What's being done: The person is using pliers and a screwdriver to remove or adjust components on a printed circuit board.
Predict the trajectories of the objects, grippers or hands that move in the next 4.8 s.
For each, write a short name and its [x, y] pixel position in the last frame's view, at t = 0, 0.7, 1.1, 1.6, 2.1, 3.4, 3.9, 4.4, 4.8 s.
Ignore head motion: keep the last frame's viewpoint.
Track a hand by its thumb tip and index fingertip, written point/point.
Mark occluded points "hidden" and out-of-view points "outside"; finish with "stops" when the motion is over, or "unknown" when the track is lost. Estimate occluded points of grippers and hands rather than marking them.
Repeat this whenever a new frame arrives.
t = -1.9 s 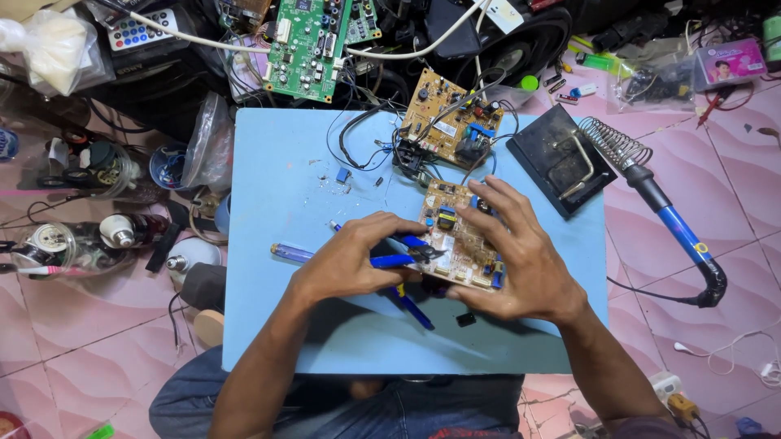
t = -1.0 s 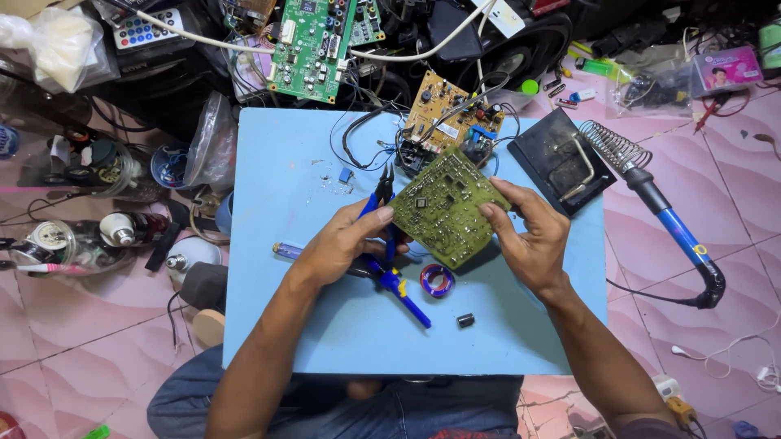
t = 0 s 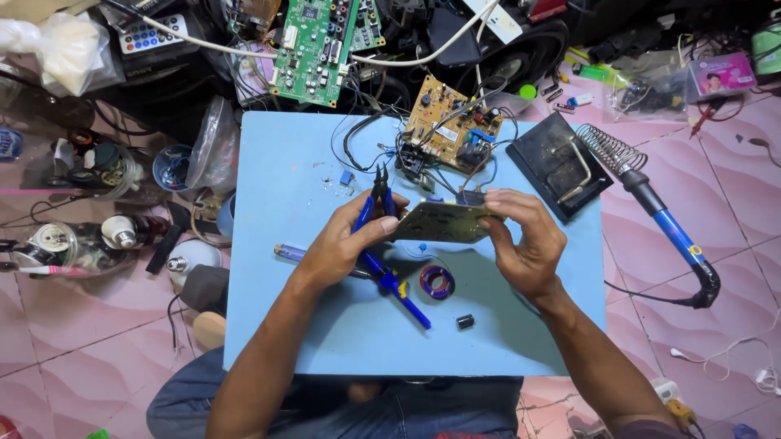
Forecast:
brown circuit board with yellow transformer: [444, 221] [441, 228] [424, 237] [415, 243] [414, 244] [417, 240] [419, 233] [422, 233] [425, 234]
blue-handled cutting pliers: [378, 200] [363, 190] [345, 182] [337, 182] [332, 180] [340, 181] stops
left hand: [393, 221]/[405, 206] [390, 221]/[393, 189] [378, 216]/[380, 180] [361, 221]/[372, 177] [358, 229]/[373, 183] [366, 222]/[376, 178] [371, 228]/[376, 181] stops
right hand: [480, 212]/[486, 200] [475, 230]/[486, 236] [456, 260]/[464, 261] [437, 285]/[446, 215] [430, 293]/[455, 194] [436, 287]/[442, 214] [444, 275]/[451, 206] [444, 276]/[453, 206] [450, 282]/[458, 201]

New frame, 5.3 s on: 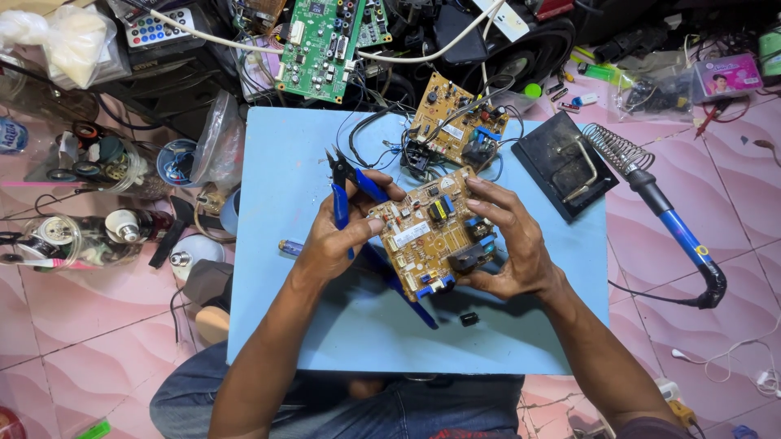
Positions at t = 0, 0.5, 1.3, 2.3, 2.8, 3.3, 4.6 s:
brown circuit board with yellow transformer: [431, 232] [429, 232] [431, 236] [449, 240] [448, 238] [446, 230] [449, 224]
blue-handled cutting pliers: [347, 182] [343, 182] [344, 181] [377, 187] [367, 181] [318, 161] [318, 170]
left hand: [378, 227]/[385, 180] [375, 225]/[384, 177] [373, 226]/[384, 177] [397, 243]/[409, 190] [377, 217]/[397, 182] [336, 172]/[303, 147] [396, 210]/[391, 199]
right hand: [455, 282]/[467, 199] [449, 275]/[473, 195] [445, 273]/[488, 193] [461, 276]/[486, 206] [462, 275]/[489, 207] [456, 269]/[490, 203] [450, 247]/[488, 198]

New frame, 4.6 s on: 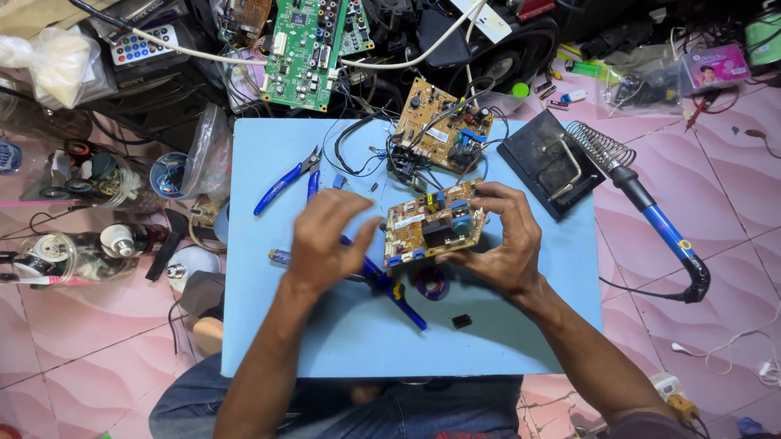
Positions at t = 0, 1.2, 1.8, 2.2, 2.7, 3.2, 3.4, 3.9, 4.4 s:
left hand: [380, 215]/[374, 204] [429, 254]/[430, 243] [425, 252]/[429, 246] [422, 252]/[428, 249] [425, 251]/[427, 249] [430, 251]/[427, 248] [431, 252]/[428, 247] [429, 251]/[426, 247] [431, 256]/[443, 244]
right hand: [435, 250]/[471, 199] [426, 249]/[472, 220] [429, 246]/[468, 219] [431, 247]/[468, 229] stops

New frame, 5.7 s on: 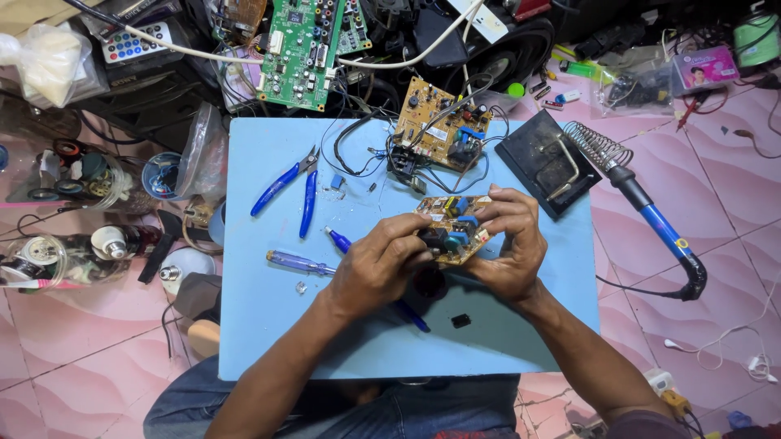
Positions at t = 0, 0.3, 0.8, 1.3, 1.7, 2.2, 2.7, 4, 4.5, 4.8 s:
brown circuit board with yellow transformer: [451, 227] [454, 226] [454, 232] [463, 232] [453, 228] [437, 216] [428, 218] [432, 224] [432, 218] [433, 214]
left hand: [433, 250]/[426, 243] [429, 247]/[422, 241] [330, 184]/[327, 188] [350, 188]/[348, 185] [413, 274]/[404, 225] [402, 232]/[396, 212] [386, 215]/[382, 196] [388, 236]/[384, 210] stops
right hand: [440, 243]/[483, 229] [442, 243]/[485, 226] [461, 255]/[503, 218] [482, 247]/[506, 208] [469, 236]/[499, 210] [472, 214]/[487, 202] [470, 210]/[472, 197] [463, 224]/[485, 229] [461, 227]/[481, 236] [466, 226]/[482, 240]

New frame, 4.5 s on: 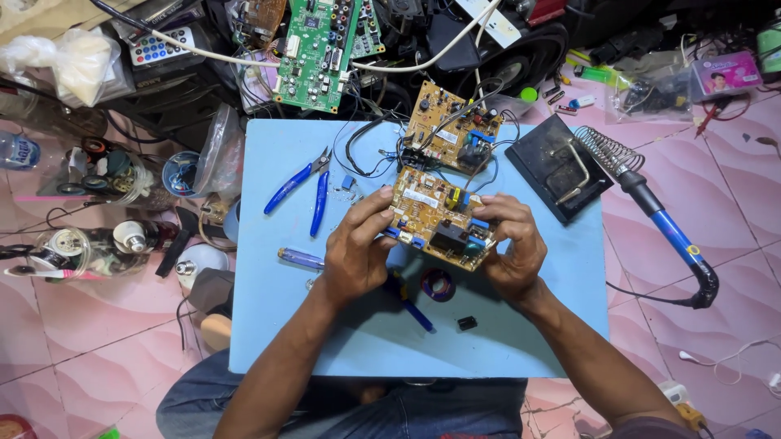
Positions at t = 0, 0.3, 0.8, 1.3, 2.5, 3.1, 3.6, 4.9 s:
left hand: [397, 239]/[395, 208] [396, 241]/[394, 213] [396, 242]/[395, 211] [394, 242]/[400, 216] [404, 249]/[394, 218] [403, 248]/[396, 224] [396, 247]/[396, 225] [426, 289]/[414, 219]
right hand: [469, 229]/[489, 239] [474, 228]/[490, 242] [474, 226]/[485, 248] [472, 230]/[485, 247] [467, 227]/[492, 239] [471, 234]/[494, 239] [478, 229]/[490, 244] [476, 245]/[486, 246]

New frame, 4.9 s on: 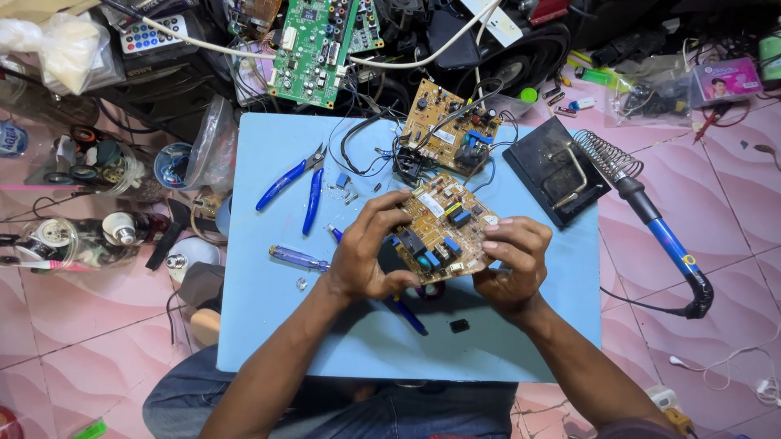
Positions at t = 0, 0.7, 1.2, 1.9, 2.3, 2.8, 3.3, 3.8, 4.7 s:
brown circuit board with yellow transformer: [444, 228] [439, 215] [444, 225] [460, 227] [468, 234] [473, 231] [465, 233] [486, 224] [498, 220]
blue-handled cutting pliers: [305, 177] [305, 177] [305, 177] [305, 177] [305, 177] [305, 177] [305, 177] [309, 171] [305, 146]
left hand: [422, 288]/[412, 218] [439, 279]/[415, 222] [433, 272]/[428, 207] [410, 243]/[418, 212] [414, 246]/[428, 224] [416, 232]/[416, 221] [421, 233]/[413, 226] [325, 170]/[329, 165] [292, 164]/[297, 170]
right hand: [473, 245]/[483, 246] [494, 240]/[524, 203] [474, 220]/[460, 201] [493, 227]/[485, 168] [502, 258]/[490, 172] [474, 287]/[471, 225] [453, 279]/[512, 182] [467, 266]/[513, 173] [504, 249]/[528, 169]

